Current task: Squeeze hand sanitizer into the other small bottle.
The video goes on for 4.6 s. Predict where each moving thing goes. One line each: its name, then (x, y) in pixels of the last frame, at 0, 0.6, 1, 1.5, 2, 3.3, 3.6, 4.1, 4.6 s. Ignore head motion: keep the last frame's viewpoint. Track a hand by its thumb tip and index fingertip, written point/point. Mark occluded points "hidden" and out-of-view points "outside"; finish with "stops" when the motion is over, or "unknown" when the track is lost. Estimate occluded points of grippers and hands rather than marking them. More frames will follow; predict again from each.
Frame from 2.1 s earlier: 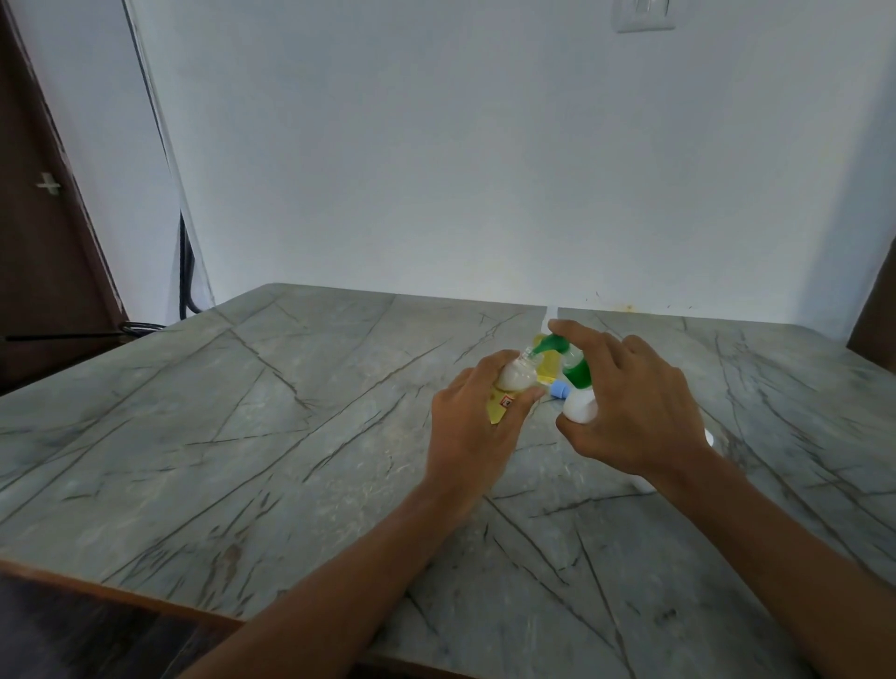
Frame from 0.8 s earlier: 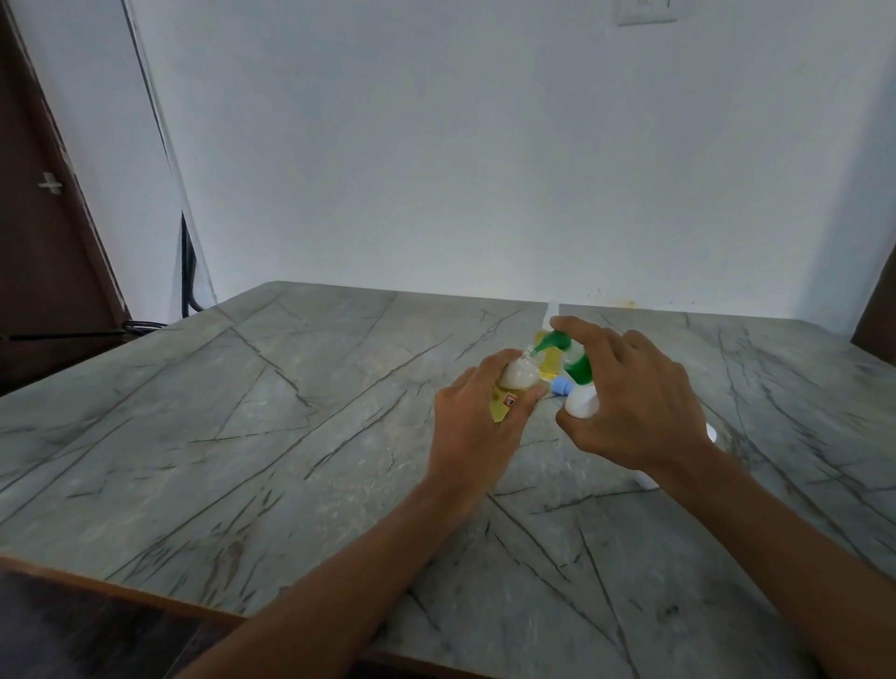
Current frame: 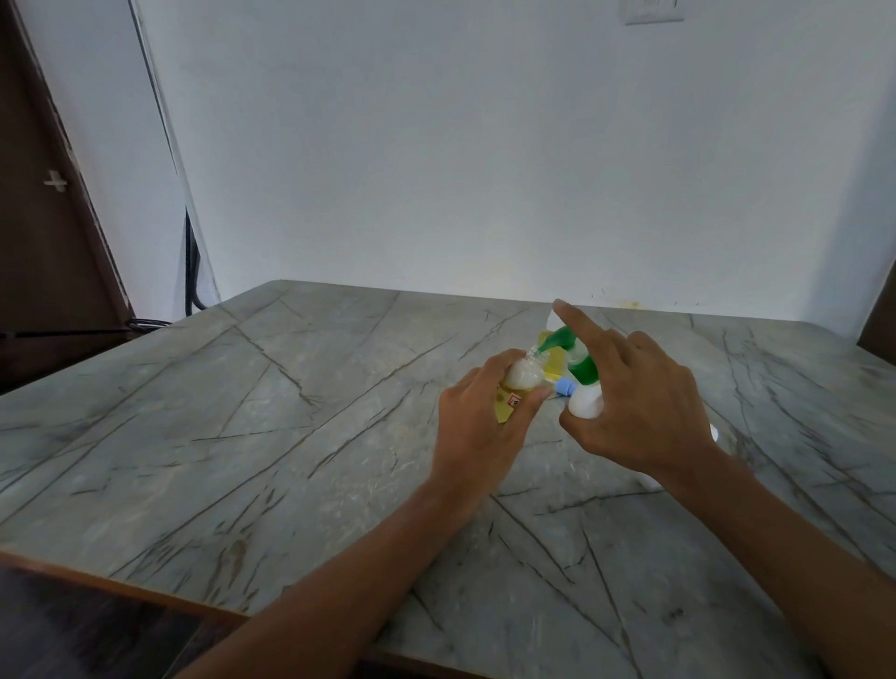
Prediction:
left hand: (550, 384)/(525, 349) (556, 392)/(529, 352) (555, 390)/(529, 351) (554, 386)/(526, 348) (566, 398)/(539, 355) (558, 390)/(532, 353) (557, 385)/(531, 351) (565, 392)/(537, 355) (558, 386)/(532, 353)
right hand: (560, 415)/(565, 311) (560, 414)/(571, 333) (559, 411)/(567, 329) (560, 413)/(570, 324) (567, 406)/(577, 335) (560, 403)/(567, 330) (556, 406)/(565, 321) (564, 408)/(576, 335) (559, 404)/(567, 318)

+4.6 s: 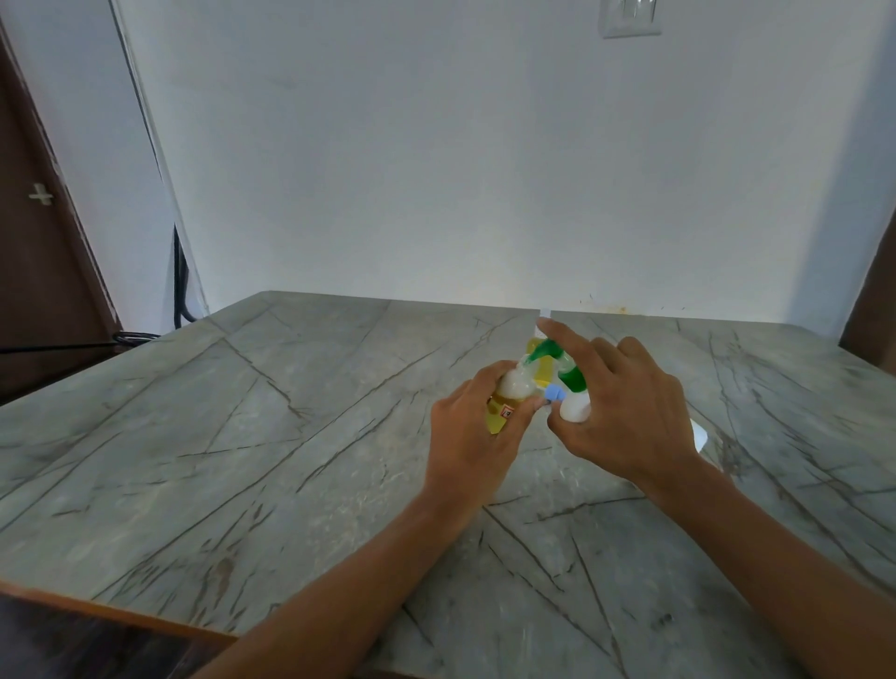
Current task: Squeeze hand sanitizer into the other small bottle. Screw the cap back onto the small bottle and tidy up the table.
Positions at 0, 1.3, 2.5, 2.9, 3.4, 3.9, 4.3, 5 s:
white Dettol pump bottle: (624, 431) (637, 425) (639, 349) stops
small bottle with yellow label: (504, 403) (510, 395) (502, 397) (499, 395) (486, 389) (480, 384) (476, 387) (484, 390)
blue spray cap with tube: (554, 393) (554, 393) (554, 393) (554, 393) (557, 394) (561, 380) (609, 287) (558, 291)
left hand: (545, 394)/(519, 361) (547, 398)/(519, 359) (537, 390)/(511, 365) (533, 390)/(506, 367) (521, 387)/(490, 362) (512, 383)/(486, 360) (506, 383)/(482, 362) (516, 388)/(490, 362)
right hand: (547, 411)/(553, 326) (540, 408)/(571, 310) (598, 319)/(676, 270) (599, 311)/(684, 260) (546, 401)/(547, 368) (547, 389)/(549, 373) (603, 293)/(595, 282) (554, 299)/(550, 291)

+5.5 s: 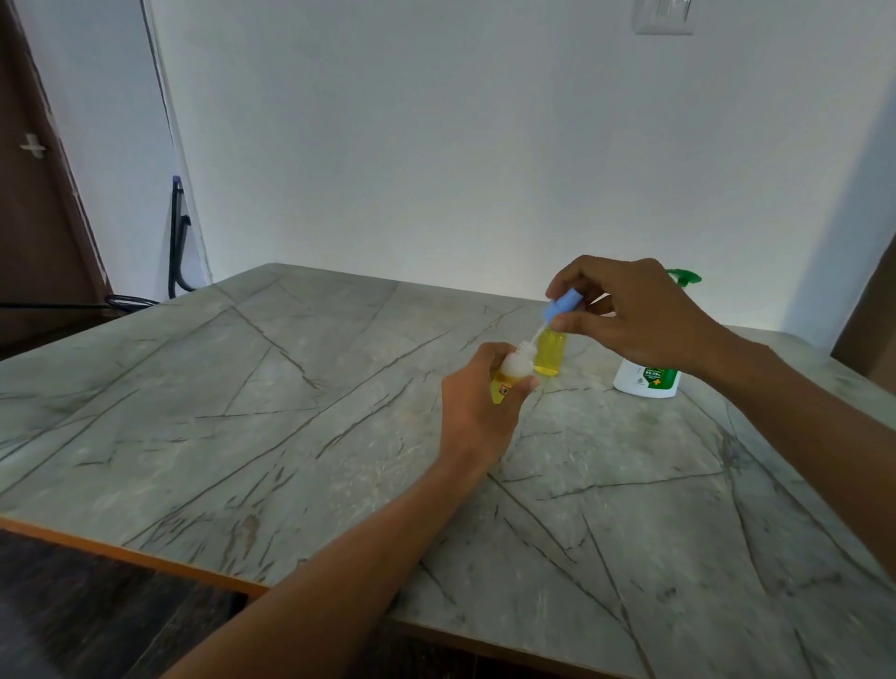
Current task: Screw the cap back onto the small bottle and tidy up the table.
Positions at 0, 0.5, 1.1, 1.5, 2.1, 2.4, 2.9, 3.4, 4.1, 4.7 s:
blue spray cap with tube: (561, 305) (528, 338) (523, 337) (517, 333) (515, 330) (516, 329) (519, 330) stops
left hand: (540, 374)/(514, 344) (539, 372)/(514, 348) (538, 370)/(515, 346) (529, 367)/(509, 345) (526, 357)/(510, 344) (525, 356)/(512, 342) (526, 357)/(516, 343) stops
right hand: (552, 325)/(552, 298) (521, 343)/(528, 336) (520, 349)/(511, 341) (503, 343)/(509, 342) (535, 342)/(499, 337) (542, 339)/(496, 332) (497, 355)/(495, 339) (488, 353)/(517, 341) (497, 356)/(512, 341) (486, 345)/(544, 335)

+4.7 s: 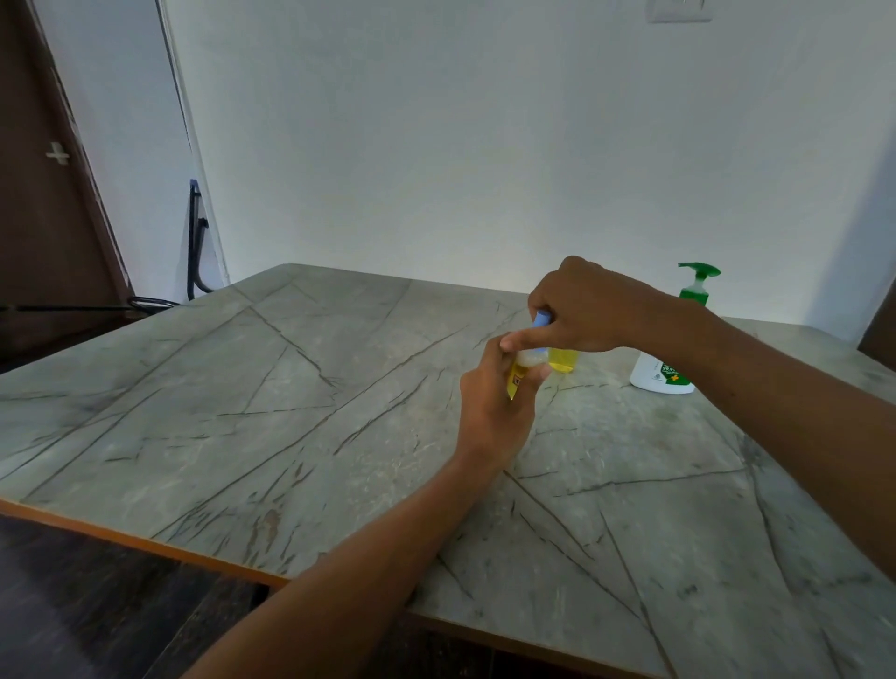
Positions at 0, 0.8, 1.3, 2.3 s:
small bottle with yellow label: (522, 371) (504, 365) (483, 335) (485, 335)
blue spray cap with tube: (540, 323) (521, 324) (486, 294) (487, 301)
left hand: (546, 357)/(526, 340) (524, 359)/(511, 335) (500, 316)/(482, 306) (501, 332)/(483, 319)
right hand: (500, 341)/(559, 330) (507, 341)/(519, 338) (593, 314)/(604, 320) (654, 375)/(659, 349)

